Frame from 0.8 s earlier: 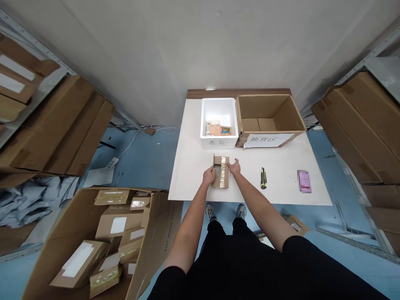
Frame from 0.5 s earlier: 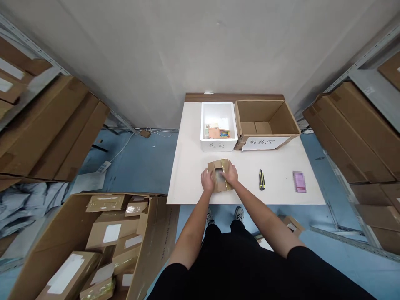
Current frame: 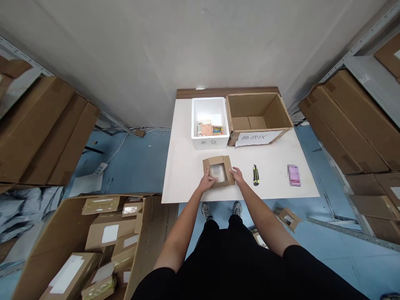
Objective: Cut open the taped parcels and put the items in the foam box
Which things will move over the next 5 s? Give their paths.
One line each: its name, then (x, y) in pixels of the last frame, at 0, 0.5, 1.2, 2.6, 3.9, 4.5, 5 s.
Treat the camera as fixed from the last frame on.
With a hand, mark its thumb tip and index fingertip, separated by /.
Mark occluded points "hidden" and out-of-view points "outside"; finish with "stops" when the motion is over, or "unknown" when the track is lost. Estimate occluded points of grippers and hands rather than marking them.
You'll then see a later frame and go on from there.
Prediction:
small brown cardboard box: (218, 172) (216, 173) (204, 171) hidden (187, 173) stops
item in translucent bubble wrap bag: (217, 172) (216, 175) (207, 173) (223, 169) (223, 168) (227, 172) (222, 171)
left hand: (218, 181)/(215, 183) (216, 190)/(216, 189) (206, 189)/(208, 190) unknown
right hand: (229, 169)/(232, 168) (222, 172)/(215, 167) (206, 174)/(202, 167) (222, 161)/(221, 160) (225, 168)/(226, 169) (234, 176)/(234, 176) (219, 170)/(220, 168)

